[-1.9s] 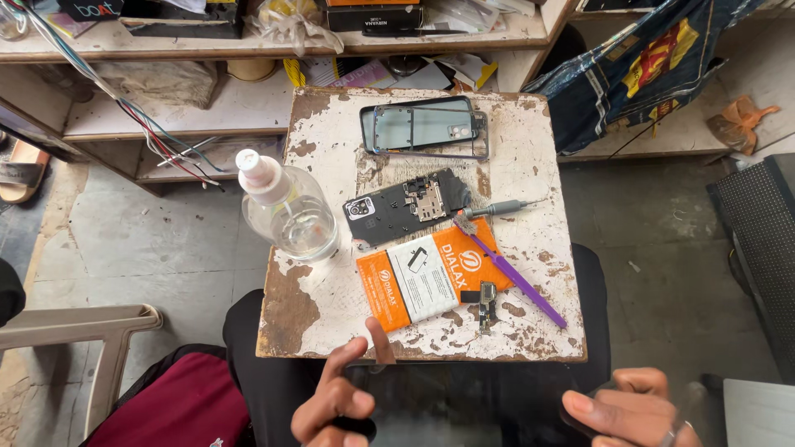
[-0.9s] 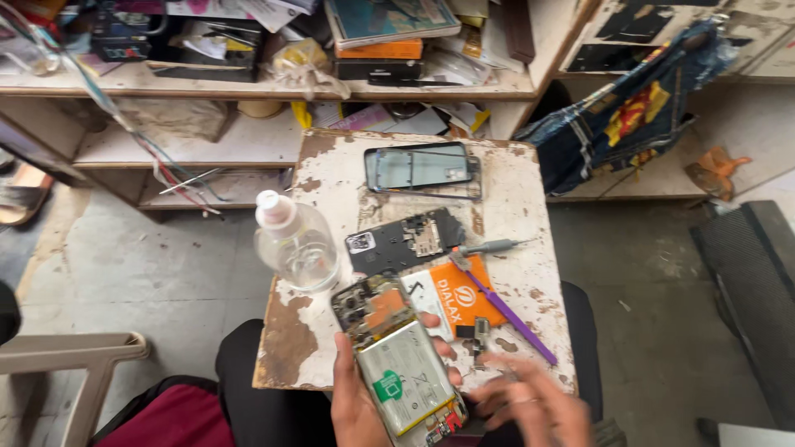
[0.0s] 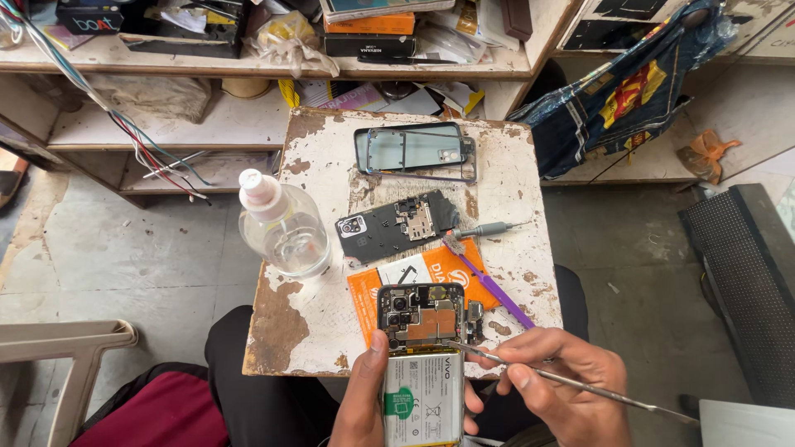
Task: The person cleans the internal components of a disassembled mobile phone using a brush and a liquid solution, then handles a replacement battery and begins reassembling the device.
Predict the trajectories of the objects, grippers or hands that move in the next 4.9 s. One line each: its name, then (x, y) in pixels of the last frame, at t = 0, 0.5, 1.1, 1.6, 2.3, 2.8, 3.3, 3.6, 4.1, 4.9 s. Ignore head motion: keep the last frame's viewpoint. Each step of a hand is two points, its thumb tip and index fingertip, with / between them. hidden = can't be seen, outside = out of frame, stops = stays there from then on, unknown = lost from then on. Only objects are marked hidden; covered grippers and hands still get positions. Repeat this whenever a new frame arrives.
opened smartphone chassis: (422, 375) (424, 380) (419, 372) (405, 345) (402, 361) (383, 370) (385, 385) (395, 382) (360, 350) (338, 357)
Vivo battery with green tab: (422, 400) (419, 406) (418, 389) (412, 364) (469, 354) (482, 368) (446, 340) (426, 324) (392, 297) (392, 297)
metal pry tool: (571, 382) (575, 371) (574, 370) (451, 378) (562, 370) (545, 367) (438, 311) (467, 337) (522, 387) (494, 443)
left hand: (371, 331)/(459, 334) (377, 335)/(457, 333) (364, 326)/(450, 317) (353, 341)/(409, 302) (348, 333)/(380, 300) (338, 335)/(394, 310) (352, 348)/(400, 312) (346, 346)/(416, 315) (311, 331)/(392, 300) (316, 337)/(373, 303)
right hand: (522, 372)/(512, 361) (528, 368)/(519, 358) (536, 364)/(522, 355) (414, 380)/(421, 368) (528, 324)/(517, 321) (489, 352)/(487, 335) (418, 312)/(413, 291) (421, 339)/(409, 305) (505, 383)/(503, 355) (475, 425)/(495, 439)

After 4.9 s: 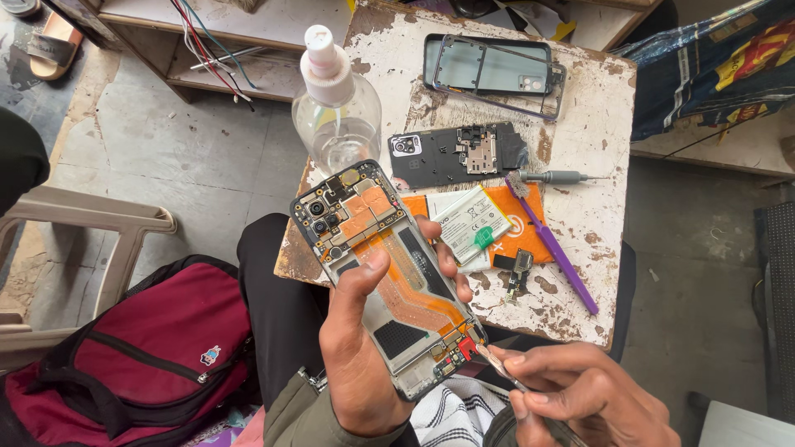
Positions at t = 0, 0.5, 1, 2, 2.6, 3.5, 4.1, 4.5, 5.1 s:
opened smartphone chassis: (390, 281) (396, 284) (403, 288) (442, 288) (418, 289) (434, 284) (432, 280) (407, 266) (382, 296)
metal pry tool: (540, 404) (524, 408) (555, 403) (657, 423) (634, 413) (661, 419) (668, 426) (657, 405) (592, 424)
left hand: (370, 254)/(436, 230) (377, 253)/(432, 236) (383, 256)/(446, 239) (445, 301)/(479, 266) (422, 311)/(458, 279) (458, 277)/(495, 235) (414, 256)/(474, 215) (368, 257)/(459, 206) (326, 277)/(449, 249)
right hand: (519, 381)/(544, 401) (494, 400)/(513, 395) (538, 386)/(562, 387) (625, 413)/(608, 412) (605, 400)/(586, 398) (592, 378)/(575, 366) (592, 364)/(569, 355) (640, 391)/(621, 347) (585, 404)/(607, 389)

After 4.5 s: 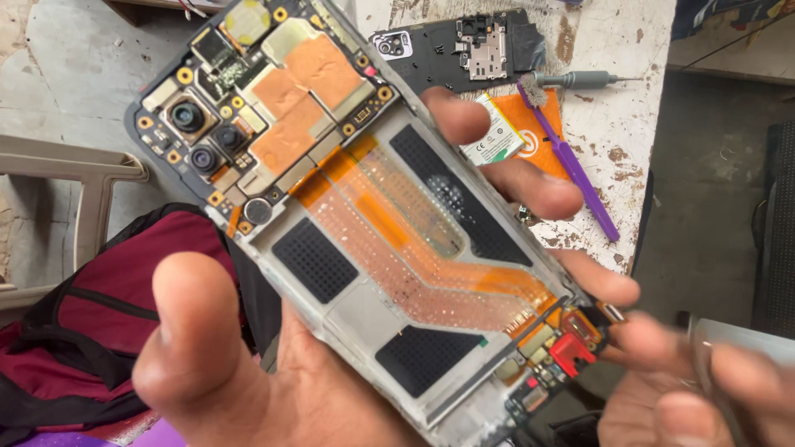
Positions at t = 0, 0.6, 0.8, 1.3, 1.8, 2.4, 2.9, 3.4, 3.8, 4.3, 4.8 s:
opened smartphone chassis: (370, 226) (336, 273) (335, 271) (359, 254) (380, 248) (397, 252) (407, 252) (407, 248) (366, 242) (370, 233) (374, 235)
metal pry tool: (718, 395) (621, 409) (625, 405) (621, 408) (646, 428) (654, 414) (632, 421) (635, 415) (648, 437) (631, 398) (669, 420)
left hand: (296, 216)/(451, 128) (254, 246)/(437, 197) (259, 282)/(417, 196) (212, 339)/(413, 151) (315, 288)/(453, 136) (360, 234)/(462, 157) (371, 212)/(472, 159) (359, 205)/(471, 168) (270, 232)/(428, 159) (265, 244)/(423, 169) (288, 262)/(418, 148)
right hand: (694, 376)/(667, 318) (610, 383)/(643, 368) (632, 382)/(644, 364) (579, 365)/(612, 365) (575, 371)/(607, 357) (541, 351)/(552, 317) (544, 335)/(554, 311) (557, 331)/(567, 305) (575, 402)/(611, 371) (623, 392)/(622, 347) (588, 355)/(609, 367)

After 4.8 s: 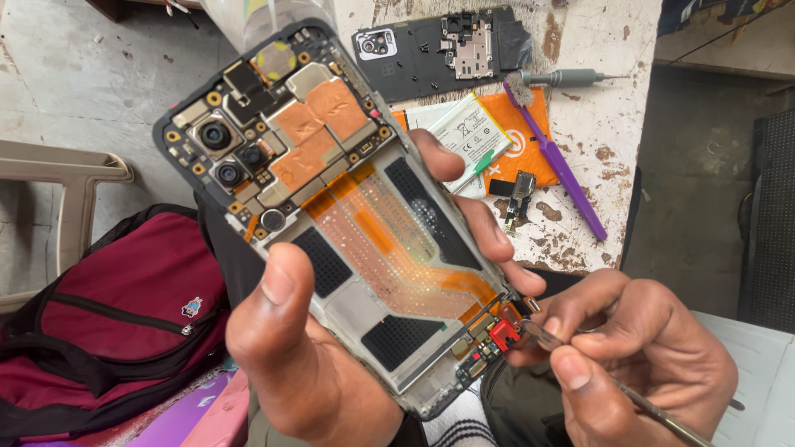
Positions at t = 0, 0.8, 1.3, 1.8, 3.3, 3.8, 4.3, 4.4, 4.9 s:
opened smartphone chassis: (354, 226) (363, 220) (368, 219) (352, 229) (384, 227) (399, 238) (383, 243) (380, 239) (356, 241)
metal pry tool: (640, 401) (656, 381) (650, 372) (646, 379) (545, 343) (512, 333) (668, 347) (690, 349) (659, 339)
left hand: (267, 252)/(400, 141) (279, 253)/(399, 136) (295, 259)/(400, 145) (311, 294)/(393, 127) (369, 250)/(419, 152) (383, 226)/(420, 173) (314, 206)/(426, 176) (306, 206)/(420, 171) (263, 214)/(412, 168)
right hand: (566, 342)/(585, 353) (563, 345)/(584, 343) (559, 340)/(568, 332) (550, 340)/(566, 324) (475, 312)/(482, 274) (461, 298)/(476, 278) (638, 266)/(617, 273) (644, 259)/(634, 264) (616, 268)/(609, 241)

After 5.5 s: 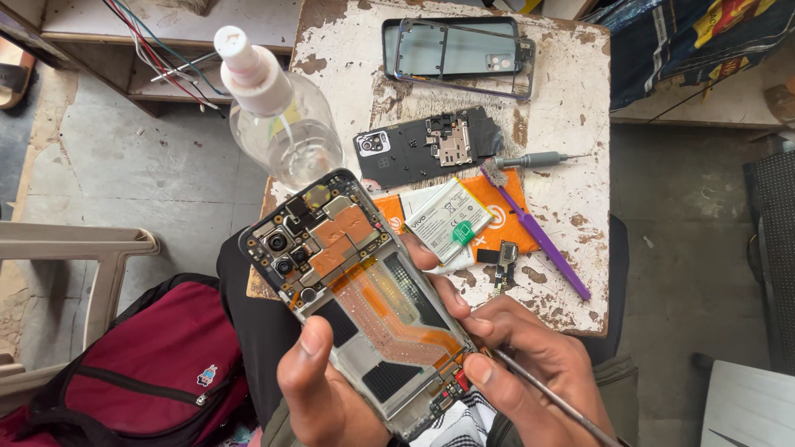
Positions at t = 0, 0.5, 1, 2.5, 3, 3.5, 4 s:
opened smartphone chassis: (363, 308) (356, 293) (266, 322) (309, 331) (299, 350) (321, 343) (320, 338)
metal pry tool: (547, 394) (552, 376) (586, 257) (583, 240) stops
purple cleaning brush: (537, 232) (537, 232) (537, 232) (492, 351) (517, 363) (526, 359) (524, 363)
left hand: (307, 322)/(387, 223) (281, 284)/(382, 224) (197, 310)/(274, 256) (360, 314)/(314, 263) (354, 333)/(291, 278) (382, 334)/(329, 276) (379, 328)/(326, 268)
right hand: (482, 363)/(468, 343) (510, 360)/(479, 318) (592, 234)/(581, 201) (502, 365)/(505, 342) (505, 365)/(515, 342) (516, 357)/(523, 340) (502, 362)/(507, 341)

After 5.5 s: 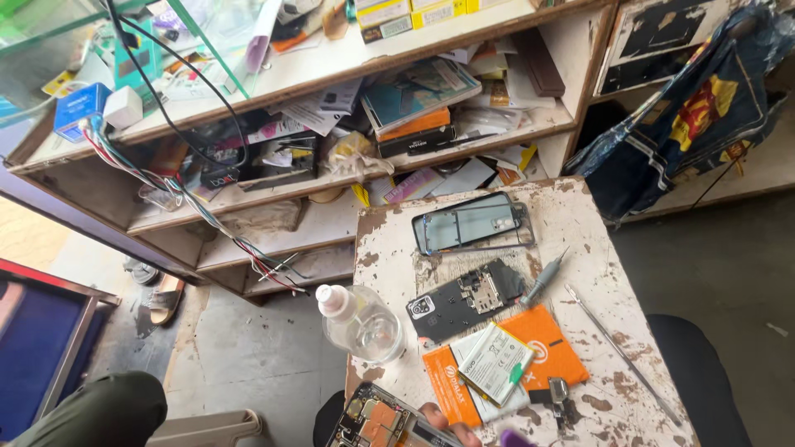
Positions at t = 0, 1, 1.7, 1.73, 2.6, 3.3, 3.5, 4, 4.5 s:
opened smartphone chassis: (400, 432) outside outside outside outside outside stops
purple cleaning brush: (517, 440) outside outside outside outside outside outside outside outside
left hand: (371, 411)/(354, 380) outside/(431, 416) outside/(403, 408) outside/(400, 414) outside outside outside outside outside
right hand: outside/(519, 426) outside outside/(568, 445) outside/(572, 441) outside outside outside outside outside

